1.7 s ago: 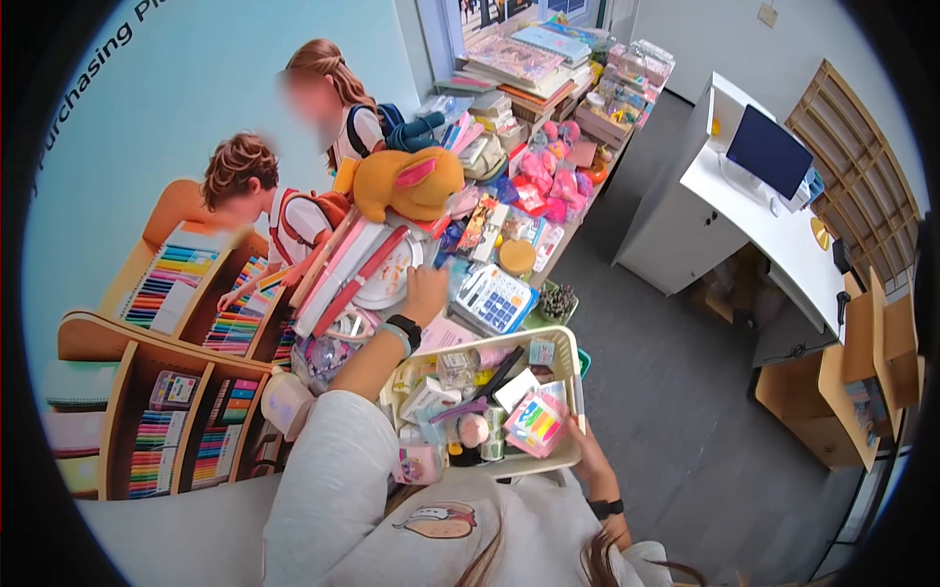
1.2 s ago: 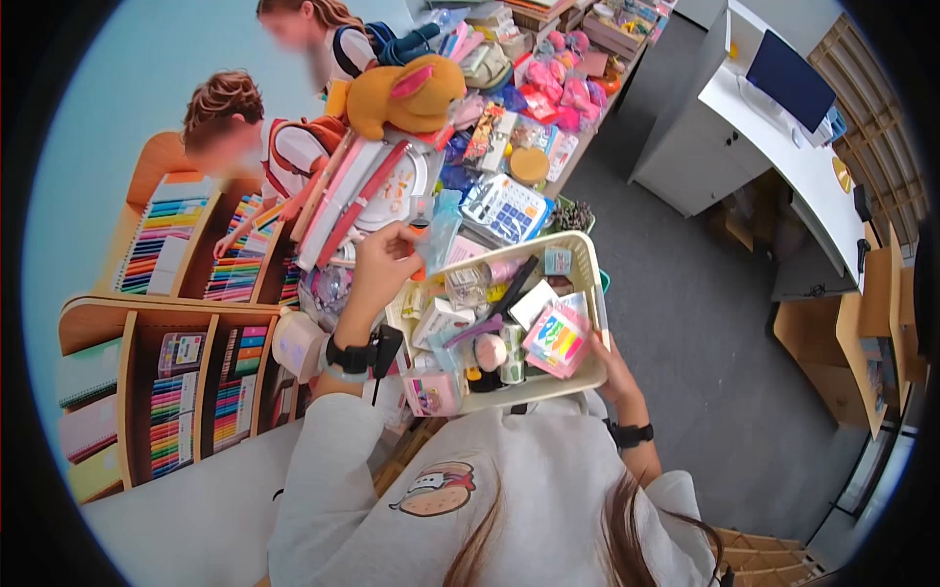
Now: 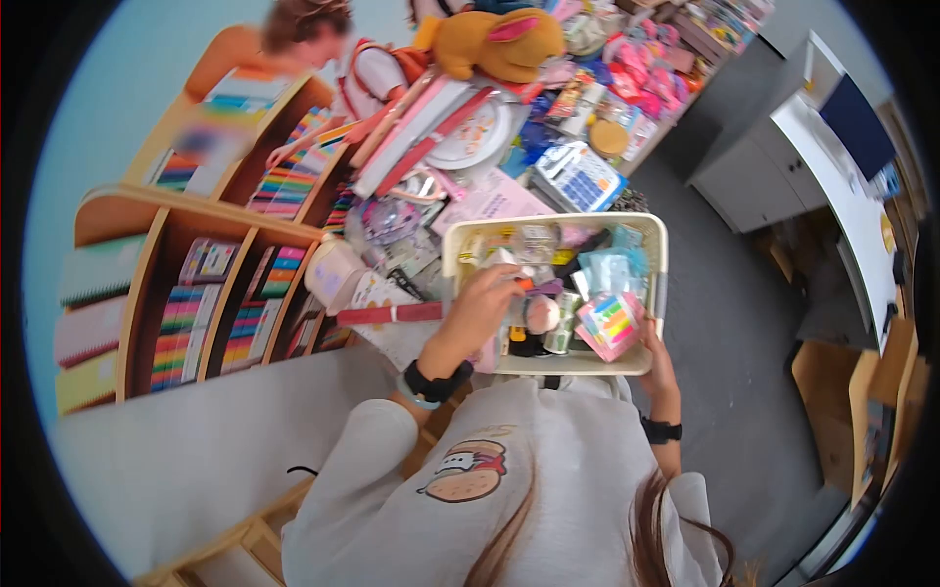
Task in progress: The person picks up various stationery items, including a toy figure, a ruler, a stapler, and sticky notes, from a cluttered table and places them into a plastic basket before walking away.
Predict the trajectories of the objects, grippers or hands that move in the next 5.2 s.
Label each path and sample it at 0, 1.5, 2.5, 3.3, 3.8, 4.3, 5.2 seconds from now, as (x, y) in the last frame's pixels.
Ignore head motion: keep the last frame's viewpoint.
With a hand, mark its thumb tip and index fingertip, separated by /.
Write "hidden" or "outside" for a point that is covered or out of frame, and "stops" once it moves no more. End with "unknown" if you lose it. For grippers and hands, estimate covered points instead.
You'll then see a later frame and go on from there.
cream plastic basket: (554, 295) (599, 258) (592, 257) (585, 258) (590, 259) stops
light blue translucent packet: (614, 269) (667, 248) (660, 250) (657, 251) stops
slim orange stationery tool: (524, 283) (588, 242) (583, 239) (569, 242) (558, 243) stops
clear pack of pens: hidden (339, 255) (341, 238) (345, 265) (623, 309) (617, 341) (637, 342)
left hand: (508, 297)/(517, 291) (496, 243)/(480, 249) (380, 247)/(351, 237) (366, 285)/(356, 285) (577, 309)/(585, 293) (560, 297)/(564, 286) (601, 336)/(605, 316)
right hand: (651, 322)/(637, 309) (676, 334)/(669, 318) (665, 332)/(662, 317) (663, 331)/(656, 318) (663, 332)/(654, 319) (661, 333)/(655, 319) (671, 325)/(661, 312)

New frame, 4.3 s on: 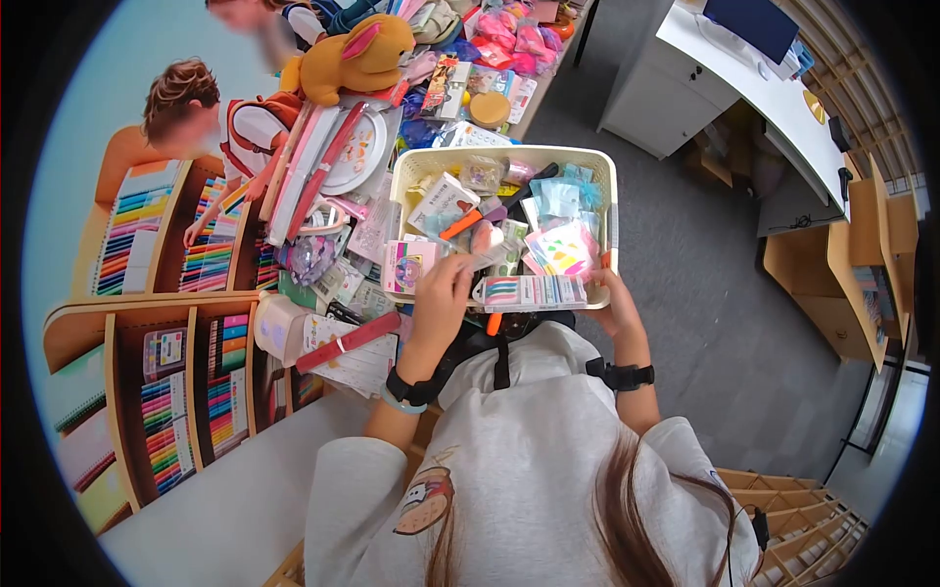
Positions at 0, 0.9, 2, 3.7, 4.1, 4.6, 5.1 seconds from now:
slim orange stationery tool: (461, 225) (462, 226) (471, 222) (485, 221) (483, 221) (480, 223) (468, 229)
clear pack of pens: (532, 292) (558, 286) (544, 303) (548, 307) (547, 308) stops
stapler in blister pack: (338, 282) (338, 282) (338, 282) (347, 274) (346, 277) (346, 304) (343, 335)
left hand: (469, 271)/(470, 260) (528, 295)/(526, 275) (440, 295)/(436, 279) (336, 264)/(350, 264) (327, 275)/(350, 276) (355, 317)/(365, 315) (348, 376)/(348, 361)
right hand: (594, 272)/(587, 262) (601, 260)/(591, 252) (611, 260)/(581, 259) (594, 284)/(585, 279) stops

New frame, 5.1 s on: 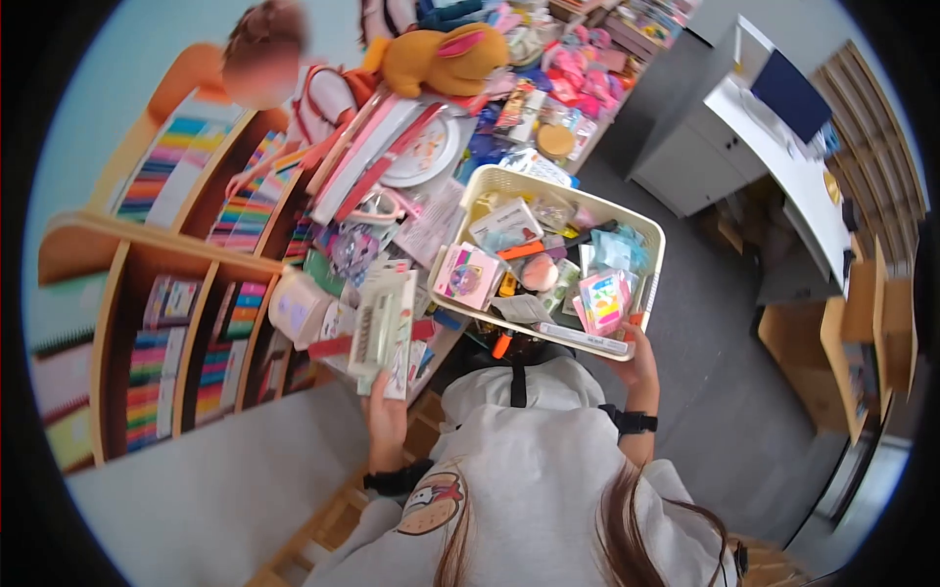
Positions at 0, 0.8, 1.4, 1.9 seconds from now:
cream plastic basket: (548, 261) (557, 262) (553, 272) (608, 327)
light blue translucent packet: (615, 249) (615, 246) (619, 264) (665, 314)
slim orange stationery tool: (521, 251) (519, 256) (517, 259) (569, 325)
clear pack of pens: (583, 339) (564, 329) (558, 344) (610, 402)
stapler in blister pack: (383, 329) (589, 295) (590, 307) (637, 364)
left hand: (382, 372)/(382, 356) (525, 258)/(514, 224) (462, 227)/(456, 224) (521, 289)/(516, 295)
right hand: (626, 323)/(616, 316) (644, 314)/(620, 308) (611, 345)/(619, 326) (654, 396)/(658, 372)

